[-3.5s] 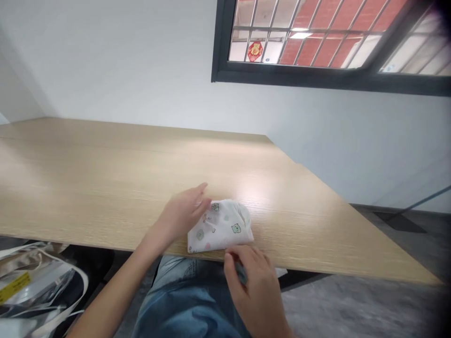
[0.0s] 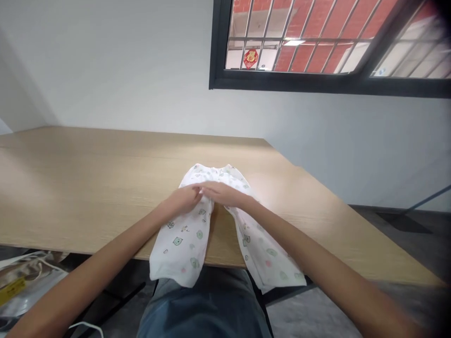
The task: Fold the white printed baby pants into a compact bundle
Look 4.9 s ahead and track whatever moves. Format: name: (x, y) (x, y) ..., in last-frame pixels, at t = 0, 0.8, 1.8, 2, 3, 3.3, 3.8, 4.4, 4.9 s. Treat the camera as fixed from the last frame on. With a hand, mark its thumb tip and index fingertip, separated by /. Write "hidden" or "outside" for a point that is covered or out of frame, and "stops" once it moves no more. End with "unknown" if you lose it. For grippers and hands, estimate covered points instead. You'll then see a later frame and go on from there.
white printed baby pants: (220, 221) (223, 220) (222, 220) (218, 216) (208, 227) (207, 227) (206, 222) (208, 215) (207, 249)
left hand: (200, 193)/(201, 191) (254, 216)/(244, 208) (310, 273)/(294, 262) (268, 249)/(265, 239) (208, 221)/(209, 226) (218, 239)/(219, 220) (169, 255)/(202, 240) (196, 257)/(207, 244) (192, 222)/(203, 224)
right hand: (206, 187)/(196, 185) (233, 186)/(222, 183) (239, 181)/(235, 180) (238, 170)/(234, 172) (215, 187)/(208, 189) (206, 182)/(198, 180) (203, 236)/(197, 222) (232, 254)/(219, 248) (227, 231)/(212, 219)

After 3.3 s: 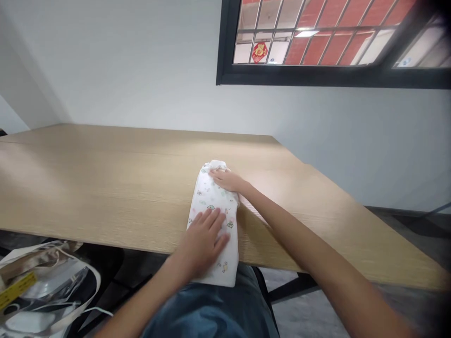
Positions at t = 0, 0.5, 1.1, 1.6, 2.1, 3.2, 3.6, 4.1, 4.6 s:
white printed baby pants: (215, 223) (214, 219) (218, 211) (217, 245) (212, 215) (217, 221) (226, 232) (224, 224) (228, 225)
left hand: (227, 236)/(227, 217) (178, 250)/(211, 236) (206, 252)/(216, 239) (202, 217)/(212, 220) (216, 214)/(224, 199) (198, 264)/(209, 224) (203, 229)/(211, 222) (225, 219)/(226, 201) (216, 203)/(214, 198)
right hand: (213, 179)/(205, 177) (212, 233)/(205, 218) (243, 250)/(230, 244) (238, 228)/(222, 215) (224, 227)/(214, 218) (231, 253)/(224, 224) (248, 243)/(243, 240) (234, 221)/(229, 203) (251, 267)/(242, 276)

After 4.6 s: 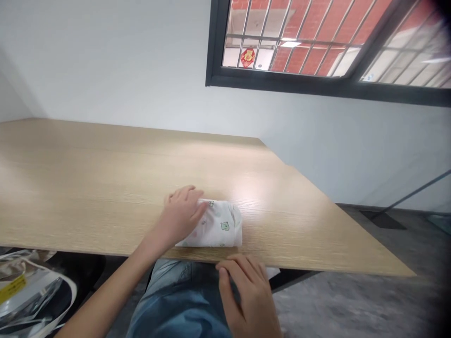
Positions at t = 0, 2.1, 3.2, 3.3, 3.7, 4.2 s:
white printed baby pants: (214, 224) (294, 291) (214, 223) stops
left hand: (202, 203)/(201, 198) (291, 210)/(323, 237) (195, 172)/(194, 170) (199, 173)/(197, 168) (196, 210)/(200, 202) (204, 249)/(204, 238)
right hand: (233, 265)/(225, 274) (294, 305)/(365, 204) (228, 174)/(226, 177) (231, 173)/(229, 174) (192, 192)/(184, 192) (209, 176)/(203, 173)

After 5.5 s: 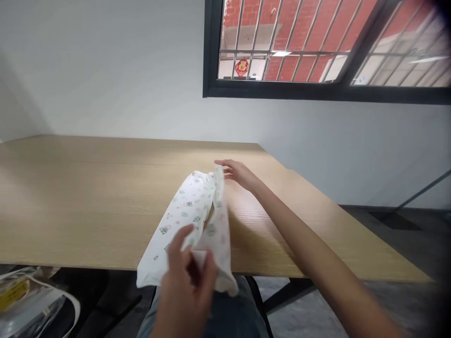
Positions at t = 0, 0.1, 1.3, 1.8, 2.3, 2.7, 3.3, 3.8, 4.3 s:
white printed baby pants: (196, 230) (189, 228) (213, 227) (212, 220) (204, 260) (211, 229) (211, 231) (208, 225) (212, 263)
left hand: (208, 253)/(191, 231) (185, 252)/(166, 230) (198, 297)/(223, 265) (199, 254)/(207, 252) (182, 311)/(206, 284) (199, 191)/(200, 192) (234, 191)/(237, 192) (203, 219)/(214, 216) (189, 273)/(200, 271)
right hand: (219, 162)/(212, 166) (208, 163)/(202, 167) (202, 191)/(202, 187) (231, 273)/(219, 258) (247, 299)/(218, 286) (222, 189)/(215, 188) (203, 297)/(195, 263) (216, 250)/(208, 232) (246, 299)/(222, 277)

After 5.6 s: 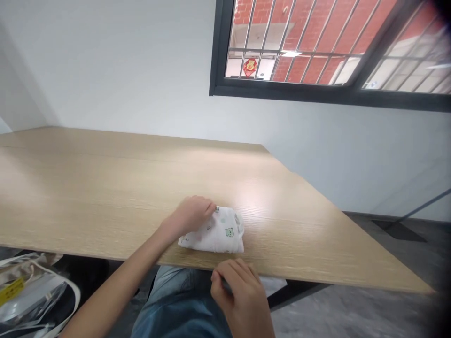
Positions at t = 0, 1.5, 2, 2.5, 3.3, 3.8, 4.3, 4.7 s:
white printed baby pants: (215, 231) hidden (341, 284) (217, 223) (212, 223) (211, 224) (216, 224) (211, 223)

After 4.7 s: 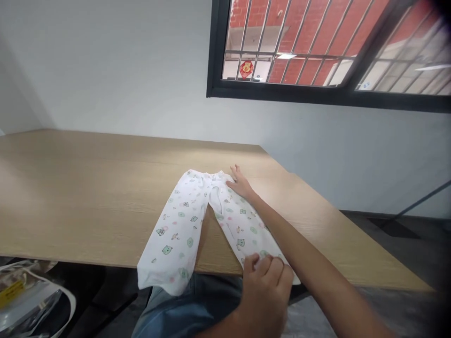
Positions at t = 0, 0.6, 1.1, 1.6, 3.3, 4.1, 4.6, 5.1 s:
white printed baby pants: (211, 225) (200, 220) (177, 228) (218, 230) (210, 256) (213, 220) (213, 229) (212, 243)
left hand: (289, 285)/(291, 274) (225, 251)/(221, 237) (149, 261)/(157, 249) (220, 213)/(221, 204) (185, 237)/(196, 237) (224, 245)/(235, 230) (232, 191)/(236, 185) (192, 311)/(209, 242)
right hand: (227, 181)/(228, 168) (224, 162)/(216, 163) (185, 178)/(182, 179) (210, 187)/(202, 193) (238, 251)/(209, 234) (204, 272)/(200, 253) (207, 299)/(198, 258) (232, 293)/(217, 243)

